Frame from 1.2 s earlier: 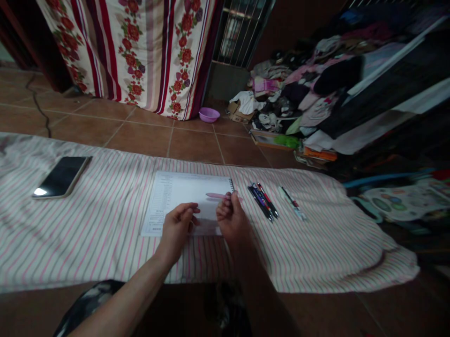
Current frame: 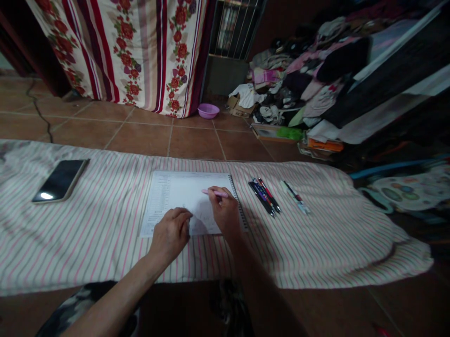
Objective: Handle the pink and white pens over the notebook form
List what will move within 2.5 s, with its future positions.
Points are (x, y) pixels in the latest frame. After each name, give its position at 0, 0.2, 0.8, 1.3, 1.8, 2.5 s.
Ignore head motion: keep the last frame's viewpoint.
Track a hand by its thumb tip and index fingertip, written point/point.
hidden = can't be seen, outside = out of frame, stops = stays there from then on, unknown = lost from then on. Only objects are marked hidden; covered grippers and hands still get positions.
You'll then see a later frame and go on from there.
pink pen: (217, 193) (216, 197) (310, 196) (314, 194) (304, 195) (314, 203)
left hand: (186, 220)/(193, 217) (188, 220)/(193, 217) (202, 223)/(205, 219) (203, 226)/(205, 222) (204, 228)/(206, 223) (195, 230)/(202, 226)
right hand: (209, 191)/(204, 194) (210, 193)/(207, 197) (303, 202)/(289, 209) (315, 197)/(312, 194) (300, 199)/(297, 192) (261, 195)/(256, 190)

